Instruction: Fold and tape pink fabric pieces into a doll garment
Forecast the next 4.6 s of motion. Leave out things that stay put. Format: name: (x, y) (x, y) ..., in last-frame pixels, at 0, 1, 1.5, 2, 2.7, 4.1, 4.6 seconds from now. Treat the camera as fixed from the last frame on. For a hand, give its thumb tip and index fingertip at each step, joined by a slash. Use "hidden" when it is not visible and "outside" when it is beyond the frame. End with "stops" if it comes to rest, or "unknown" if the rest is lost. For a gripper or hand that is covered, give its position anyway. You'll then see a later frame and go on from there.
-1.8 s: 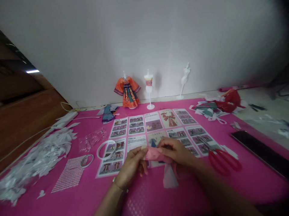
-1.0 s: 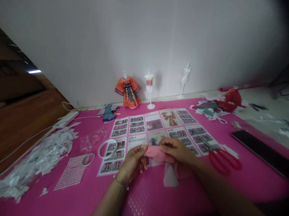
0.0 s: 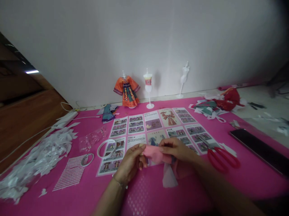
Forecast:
pink fabric doll garment: (161, 157) (158, 153) (162, 155) (155, 152) (159, 147) (161, 193) (160, 194)
left hand: (148, 146)/(145, 152) (143, 143)/(138, 150) (143, 144)/(140, 151) (124, 138)/(124, 143) (126, 136)/(126, 145) (147, 193)/(146, 187) (142, 190)/(141, 198)
right hand: (159, 149)/(162, 153) (162, 145)/(161, 146) (163, 142)/(164, 144) (165, 149)/(161, 146) (168, 138)/(170, 137) (191, 204)/(188, 215) (192, 205)/(186, 214)

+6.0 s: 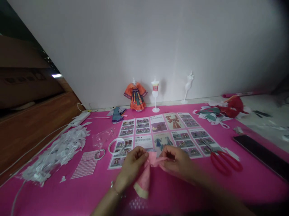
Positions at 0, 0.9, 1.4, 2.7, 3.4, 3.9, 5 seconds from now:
pink fabric doll garment: (153, 165) (159, 156) (161, 156) (161, 155) (161, 152) (161, 151) (162, 157)
left hand: (149, 153)/(145, 156) (155, 151)/(153, 150) (150, 157)/(151, 156) (156, 148)/(151, 151) (156, 146)/(153, 149) (157, 148)/(155, 150) (160, 152)/(159, 154)
right hand: (164, 163)/(165, 162) (164, 151)/(159, 142) (163, 147)/(166, 148) (167, 154)/(160, 142) (168, 140)/(168, 140) (162, 144)/(163, 145) (162, 151)/(164, 154)

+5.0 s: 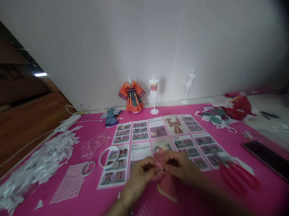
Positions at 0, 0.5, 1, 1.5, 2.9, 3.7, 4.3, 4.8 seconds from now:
left hand: (162, 169)/(160, 171) (164, 170)/(161, 174) (164, 171)/(162, 174) (163, 169)/(159, 175) (164, 176)/(164, 178) stops
right hand: (164, 167)/(167, 171) (162, 168)/(167, 171) (162, 168)/(167, 172) (161, 171)/(168, 173) (163, 174)/(166, 174) stops

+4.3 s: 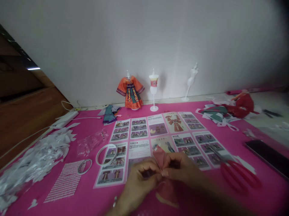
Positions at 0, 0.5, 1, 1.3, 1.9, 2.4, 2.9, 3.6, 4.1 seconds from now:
left hand: (162, 176)/(162, 179) (164, 177)/(162, 179) (164, 176)/(163, 179) (164, 176)/(163, 179) (164, 177)/(162, 180) (158, 169)/(156, 173) stops
right hand: (161, 175)/(165, 174) (162, 175)/(165, 174) (162, 175)/(165, 174) (162, 174)/(165, 174) (161, 175)/(165, 174) (164, 166)/(164, 168) (164, 168)/(163, 173) stops

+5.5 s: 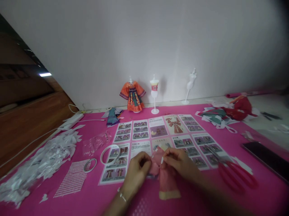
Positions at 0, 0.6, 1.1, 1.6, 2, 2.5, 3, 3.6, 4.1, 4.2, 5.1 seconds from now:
pink fabric doll garment: (165, 175) (166, 178) (164, 175) (165, 177) (164, 173) (165, 175) (169, 170) (169, 168) (168, 170) stops
small white tape backing strip: (162, 160) (160, 161) hidden hidden hidden (45, 200) stops
left hand: (149, 163)/(151, 165) (156, 166)/(157, 168) (149, 163)/(151, 165) (32, 200)/(36, 203) (43, 196)/(45, 198) (147, 160)/(147, 170) (161, 152)/(161, 160) (159, 166)/(159, 167) (156, 169)/(161, 170) (154, 166)/(158, 167) (158, 163)/(159, 163)
right hand: (165, 159)/(165, 164) (162, 162)/(160, 165) (165, 153)/(160, 152) (165, 154)/(160, 155) (166, 155)/(160, 154) (163, 159)/(161, 162) (164, 154)/(164, 158) (167, 153)/(166, 153) (165, 166)/(166, 165) (164, 167)/(167, 166) (165, 157)/(161, 156)

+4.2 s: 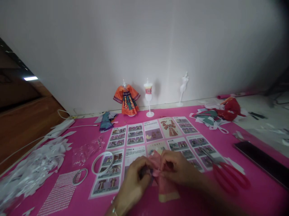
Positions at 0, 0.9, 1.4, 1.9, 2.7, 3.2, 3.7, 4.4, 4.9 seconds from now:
pink fabric doll garment: (164, 178) (165, 179) (164, 178) (164, 174) (162, 172) (162, 173) (163, 181) (157, 174) (154, 180)
left hand: (148, 173)/(153, 174) (153, 170)/(154, 170) (152, 166)/(154, 168) (153, 170)/(153, 170) (156, 166)/(150, 170) (154, 164)/(150, 170) (159, 168)/(155, 175) (154, 164)/(152, 170) (154, 161)/(150, 167)
right hand: (159, 174)/(163, 173) (161, 162)/(157, 162) (159, 162)/(160, 166) (160, 158)/(160, 163) (162, 158)/(165, 157) (162, 162)/(159, 158) (159, 159)/(149, 154) (165, 159)/(156, 154) (165, 166)/(164, 165)

